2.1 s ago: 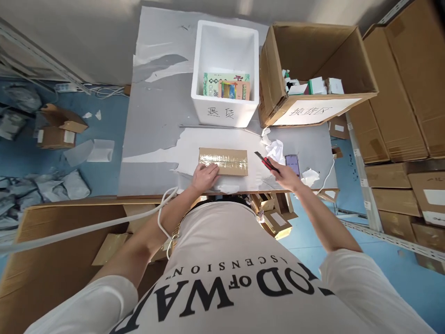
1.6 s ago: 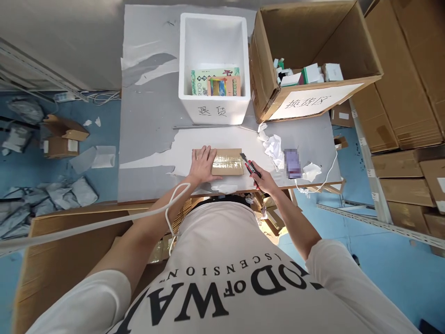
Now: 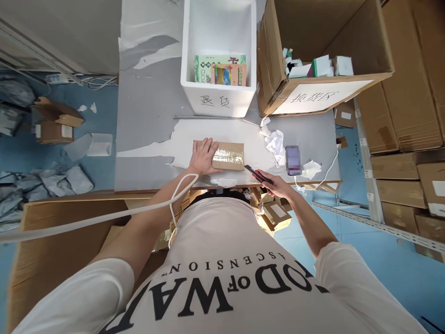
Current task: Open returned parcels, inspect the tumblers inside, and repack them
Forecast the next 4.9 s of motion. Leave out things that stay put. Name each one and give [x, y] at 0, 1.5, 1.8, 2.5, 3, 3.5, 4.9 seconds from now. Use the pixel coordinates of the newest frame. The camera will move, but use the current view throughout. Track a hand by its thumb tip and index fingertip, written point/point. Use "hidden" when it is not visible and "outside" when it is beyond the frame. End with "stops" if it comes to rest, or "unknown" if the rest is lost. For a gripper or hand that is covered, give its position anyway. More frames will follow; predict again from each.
brown cardboard parcel box: [219, 156] [216, 152] [220, 152] [216, 145] [212, 149] stops
red and black utility knife: [259, 175] [218, 123] [215, 159] [227, 145] [225, 133] [238, 152] [223, 155]
left hand: [224, 170]/[217, 143] [204, 175]/[203, 171] [201, 138]/[198, 129] [195, 136]/[192, 136] [193, 158]/[187, 149] [217, 168]/[208, 140] [220, 165]/[208, 139]
right hand: [262, 183]/[258, 171] [235, 131]/[238, 127] [243, 169]/[245, 167] [248, 149]/[250, 149] [242, 137]/[244, 135] [246, 166]/[248, 151] [253, 179]/[248, 164]

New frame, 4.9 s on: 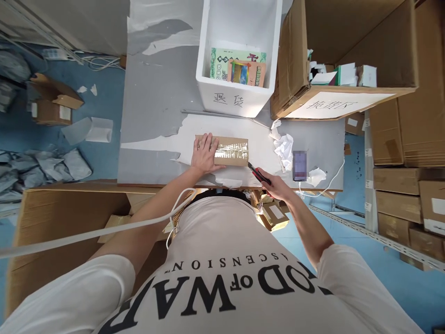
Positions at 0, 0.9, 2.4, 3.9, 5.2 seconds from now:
left hand: [230, 167]/[219, 138] [219, 169]/[224, 159] [202, 164]/[202, 140] [210, 164]/[216, 158] [219, 155]/[226, 137]
right hand: [262, 184]/[258, 168] [250, 157]/[255, 143] [229, 163]/[224, 153] [239, 161]/[238, 158] [239, 156]/[237, 146]

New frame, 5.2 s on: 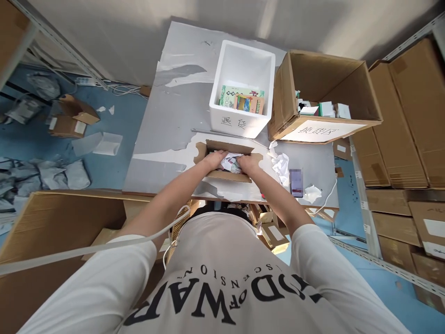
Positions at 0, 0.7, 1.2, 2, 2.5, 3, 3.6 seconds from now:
brown cardboard parcel box: [229, 161] [226, 159] [226, 159] [226, 159] [228, 161] [230, 158] [231, 137]
crumpled white packing paper: [230, 162] [231, 147] [155, 165] [171, 171] stops
green and white tumbler box: hidden [225, 162] [225, 162] [222, 161] [228, 161] [220, 152] [243, 173]
left hand: [222, 169]/[230, 153] [220, 153]/[218, 150] [160, 167]/[155, 165] [198, 174]/[197, 156] [211, 177]/[215, 175] [211, 174]/[218, 169] [216, 159]/[222, 147]
right hand: [241, 170]/[238, 162] [248, 159]/[237, 150] [173, 158]/[167, 153] [221, 160]/[215, 153] [213, 164]/[209, 160] [225, 160]/[221, 147] [246, 185]/[251, 172]

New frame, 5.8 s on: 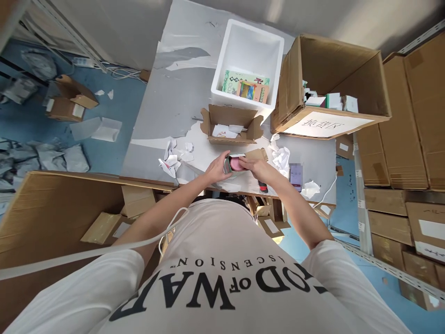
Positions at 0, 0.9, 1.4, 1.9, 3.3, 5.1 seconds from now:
green and white tumbler box: [234, 164] [234, 166] [234, 166] [236, 162] [255, 163] [255, 163]
pink tumbler: [236, 164] [239, 167] [240, 165] [263, 139] [231, 155] [246, 150]
left hand: [232, 174]/[231, 152] [233, 176]/[230, 148] [238, 176]/[231, 148] [239, 174]/[226, 143] [229, 188]/[220, 159] [225, 166]/[238, 172]

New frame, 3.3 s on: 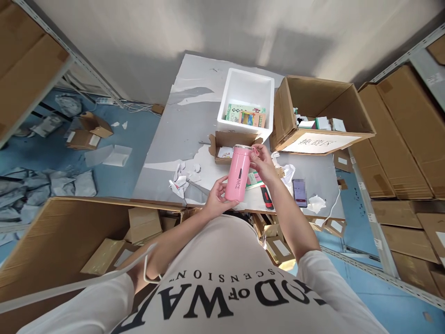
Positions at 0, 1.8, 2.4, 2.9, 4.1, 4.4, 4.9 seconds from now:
green and white tumbler box: [254, 179] [254, 179] [266, 173] [244, 174] [220, 188] [220, 185] [212, 181]
pink tumbler: [238, 173] [252, 168] [289, 165] [287, 156] [232, 187] [228, 183] [222, 183]
left hand: [238, 203]/[228, 178] [233, 184]/[246, 189] [258, 191]/[258, 172] [238, 189]/[238, 174] [219, 197]/[224, 184] [220, 196]/[223, 182] [220, 195]/[221, 180]

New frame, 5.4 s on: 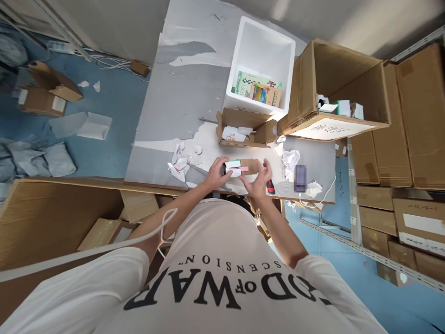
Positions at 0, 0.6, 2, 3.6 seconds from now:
green and white tumbler box: [234, 169] [229, 170] [414, 51] [335, 94]
left hand: [231, 172]/[230, 162] [234, 180]/[225, 159] [223, 181]/[211, 165] [226, 150]/[223, 146]
right hand: [242, 176]/[255, 161] [227, 179]/[224, 165] [442, 43]/outside [255, 151]/[256, 146]

